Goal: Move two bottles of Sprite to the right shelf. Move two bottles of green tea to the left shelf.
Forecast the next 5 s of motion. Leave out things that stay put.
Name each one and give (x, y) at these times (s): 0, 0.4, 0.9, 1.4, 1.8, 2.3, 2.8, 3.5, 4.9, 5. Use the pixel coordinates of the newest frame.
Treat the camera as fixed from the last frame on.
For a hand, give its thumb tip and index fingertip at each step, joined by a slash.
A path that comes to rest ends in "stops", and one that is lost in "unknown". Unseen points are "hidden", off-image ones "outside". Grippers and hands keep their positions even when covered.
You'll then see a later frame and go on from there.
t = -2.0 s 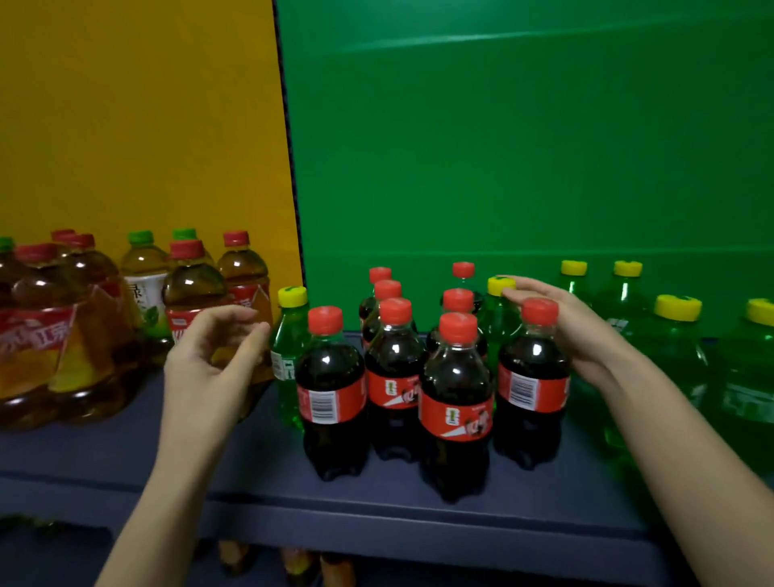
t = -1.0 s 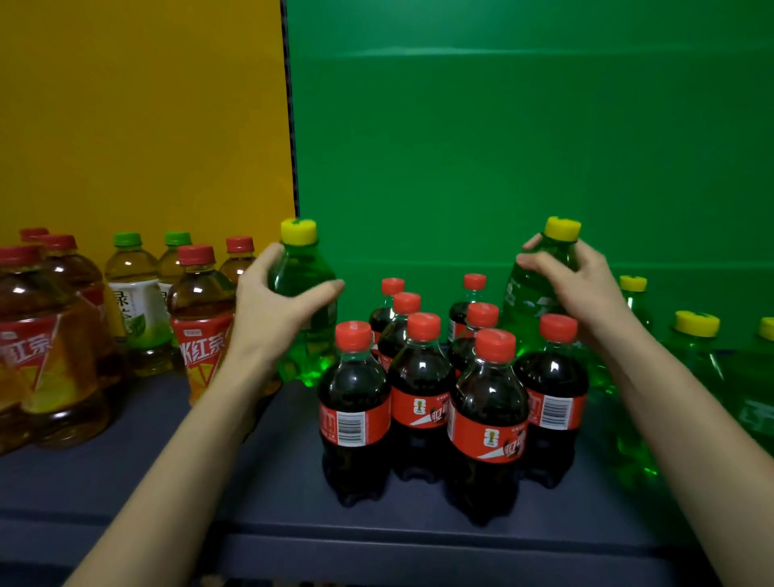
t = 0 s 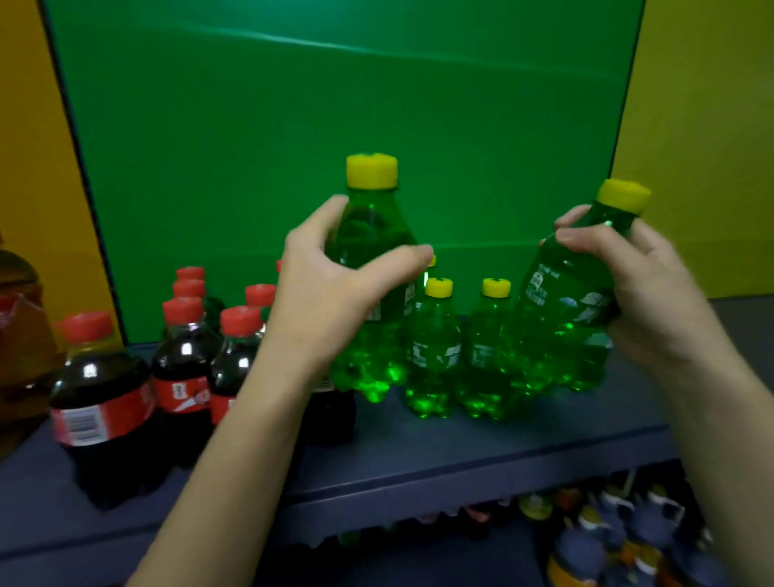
small green Sprite bottle with yellow cap: (373, 278) (431, 361) (421, 357) (412, 350) (411, 351) (411, 351) hidden hidden hidden hidden
small green Sprite bottle with yellow cap: (571, 290) (567, 356) (553, 354) (534, 348) (548, 343) hidden hidden hidden hidden hidden
left hand: (430, 257)/(395, 244) (486, 329)/(432, 297) (463, 336)/(412, 310) (444, 381)/(399, 344) (396, 398)/(383, 387) outside outside outside outside outside
right hand: (550, 231)/(564, 219) (535, 317)/(546, 309) (551, 334)/(559, 299) (513, 384)/(554, 320) (520, 366)/(541, 320) (121, 487)/(89, 489) outside outside outside outside

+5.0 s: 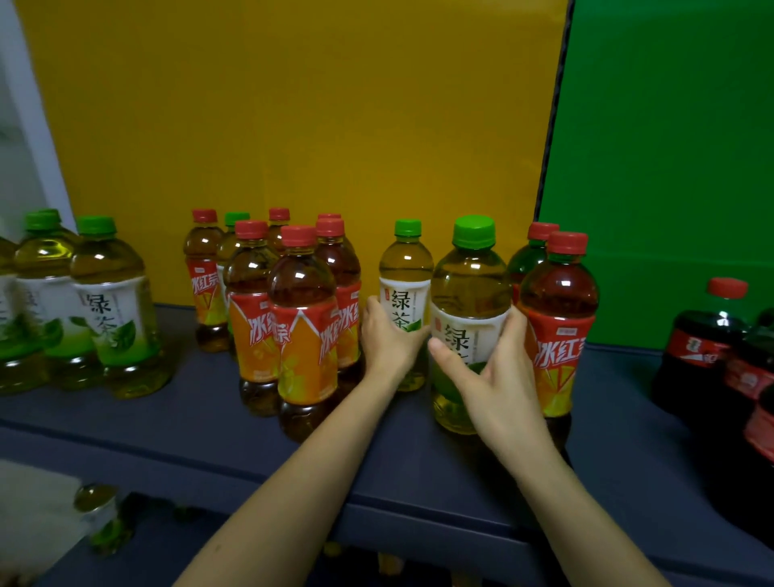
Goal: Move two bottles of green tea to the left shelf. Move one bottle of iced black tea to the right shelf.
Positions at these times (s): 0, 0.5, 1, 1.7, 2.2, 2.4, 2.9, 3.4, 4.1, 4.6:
green tea bottle with green cap: (406, 304) (409, 330) (118, 394) outside outside outside outside stops
green tea bottle with green cap: (468, 324) (516, 351) (333, 367) (8, 361) (38, 326) (53, 322) (60, 310) (53, 309) stops
green tea bottle with green cap: (230, 260) (230, 260) (230, 260) (230, 260) (230, 260) (230, 260) (230, 260) (230, 260) (230, 260) (242, 286)
left hand: (424, 324)/(389, 304) (447, 362)/(399, 318) (182, 418)/(132, 359) outside outside (17, 332)/outside (13, 315)/outside (14, 325)/outside (181, 345)/(176, 299) (208, 268)/(201, 253)
right hand: (427, 342)/(474, 292) (487, 372)/(503, 306) (288, 402)/(321, 323) outside/(15, 308) outside/(61, 276) outside/(76, 272) outside/(82, 267) outside/(67, 286) (198, 322)/(228, 283) (220, 312)/(281, 280)

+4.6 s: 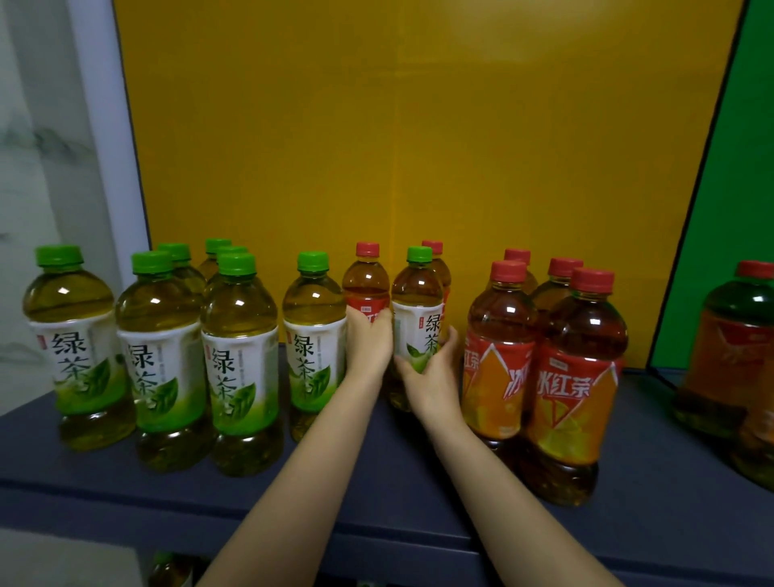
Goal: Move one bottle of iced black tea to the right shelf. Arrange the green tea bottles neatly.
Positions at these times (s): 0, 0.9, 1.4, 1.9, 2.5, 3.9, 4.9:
green tea bottle with green cap: (417, 327) (402, 338) (361, 340) (355, 328) (355, 328) (374, 328) (359, 284)
green tea bottle with green cap: (314, 345) (314, 345) (314, 345) (314, 345) (314, 345) (326, 320) (293, 282)
iced black tea bottle with red cap: (366, 312) (390, 206) (458, 195) (443, 310) (451, 338) stops
left hand: (386, 308)/(370, 290) (432, 200)/(389, 192) (517, 177)/(469, 173) (480, 288)/(452, 278) (465, 343)/(434, 313) (349, 352)/(314, 327) (147, 412)/(106, 381)
right hand: (392, 355)/(451, 318) (381, 370)/(420, 335) (344, 364)/(377, 330) (357, 398)/(365, 354) (402, 425)/(398, 390) (351, 358)/(394, 337) (180, 415)/(254, 345)

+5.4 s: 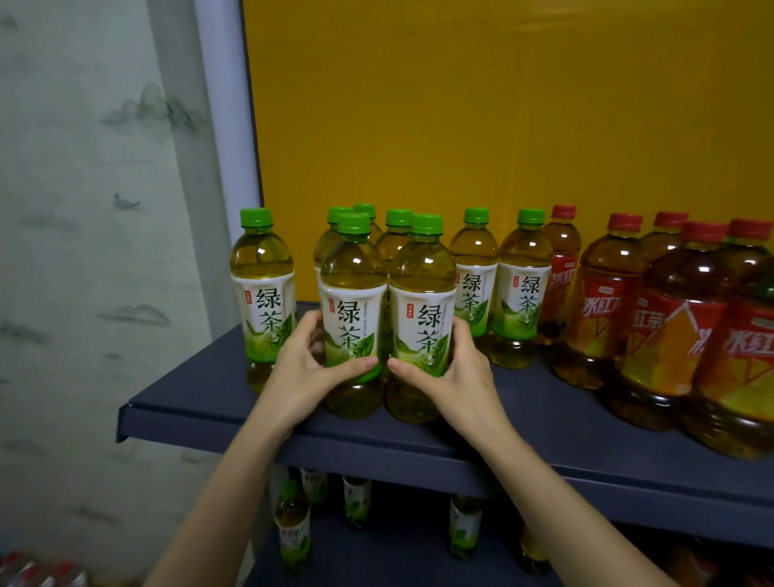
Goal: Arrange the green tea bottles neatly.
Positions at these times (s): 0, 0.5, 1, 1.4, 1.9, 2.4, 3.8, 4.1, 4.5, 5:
green tea bottle with green cap: (353, 315) (463, 299) (477, 309) stops
green tea bottle with green cap: (421, 318) (544, 307) (542, 311) stops
green tea bottle with green cap: (330, 244) (330, 244) (330, 244) (330, 244) (330, 244) (350, 293) (370, 284) stops
green tea bottle with green cap: (392, 252) (392, 252) (392, 252) (392, 252) (392, 252) (400, 295) (421, 287) stops
left hand: (378, 363)/(353, 317) (485, 346)/(453, 291) (495, 355)/(466, 310) (492, 359)/(468, 319) (352, 317)/(314, 278) (367, 327)/(333, 297) (384, 318)/(364, 291) (354, 337)/(349, 305) (284, 357)/(287, 350) (239, 317)/(240, 316)
right hand: (387, 362)/(427, 315) (503, 345)/(542, 302) (507, 349)/(541, 307) (508, 355)/(542, 295) (432, 337)/(443, 294) (371, 326)/(428, 288) (398, 314)/(444, 282) (403, 314)/(441, 278) (401, 316)/(432, 280) (296, 349)/(336, 294)

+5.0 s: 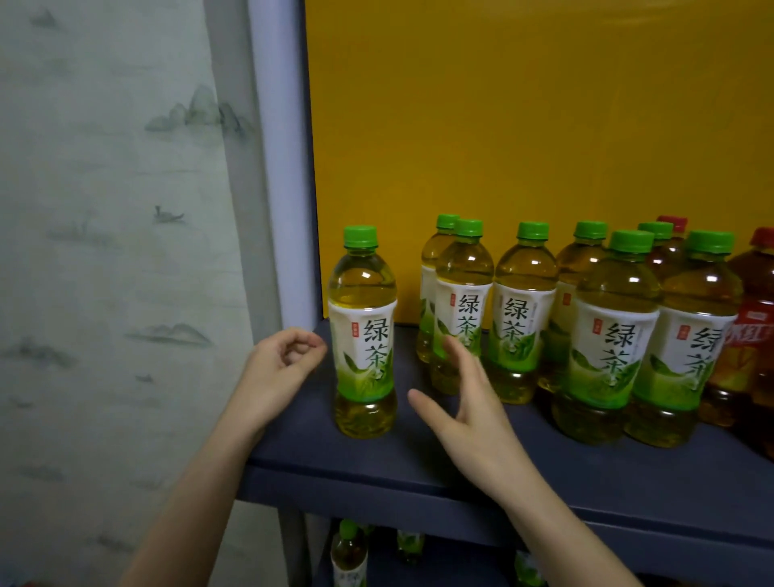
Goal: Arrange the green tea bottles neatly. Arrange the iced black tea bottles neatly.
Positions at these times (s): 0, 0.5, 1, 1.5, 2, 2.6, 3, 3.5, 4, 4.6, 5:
green tea bottle with green cap: (363, 332) (388, 334) (499, 345) (524, 344) (524, 335) stops
green tea bottle with green cap: (434, 284) (434, 284) (432, 288) (365, 297) (427, 329) (460, 330) stops
left hand: (321, 347)/(326, 347) (383, 321)/(378, 297) (447, 320)/(446, 286) (382, 334)/(383, 291) (449, 386)/(425, 312) (472, 375)/(445, 329) (474, 369)/(446, 327) (514, 394)/(513, 374) outside outside outside
right hand: (407, 389)/(441, 322) (356, 375)/(388, 341) (459, 387)/(500, 351) (475, 381)/(519, 348) (479, 370)/(528, 337) (509, 388)/(551, 342) (512, 385)/(556, 340) (620, 405)/(616, 383) outside outside outside

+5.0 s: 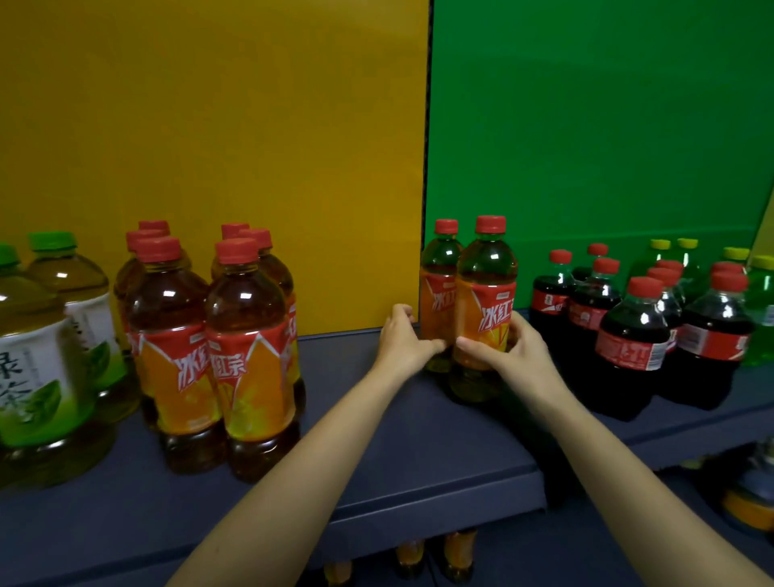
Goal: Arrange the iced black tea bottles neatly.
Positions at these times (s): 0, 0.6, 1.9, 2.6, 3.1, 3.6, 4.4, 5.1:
iced black tea bottle with red cap: (440, 294) (388, 302) (346, 265) stops
iced black tea bottle with red cap: (483, 310) (468, 291) (420, 295) stops
iced black tea bottle with red cap: (175, 355) (175, 355) (175, 355) (183, 356) (209, 362) (371, 326) stops
iced black tea bottle with red cap: (252, 361) (252, 361) (252, 361) (264, 358) (376, 331) (442, 328) (432, 321) (429, 322)
left hand: (447, 337)/(412, 306) (420, 338)/(375, 308) (365, 420)/(358, 379) (235, 390)/(157, 355) (270, 388)/(215, 354) (408, 360)/(365, 317) (410, 360)/(366, 312) (223, 353)/(226, 344)
right hand: (455, 343)/(476, 310) (438, 320)/(457, 292) (360, 357)/(360, 307) (219, 407)/(283, 334) (348, 379)/(371, 307) (425, 371)/(435, 309) (419, 364)/(419, 315) (252, 365)/(286, 299)

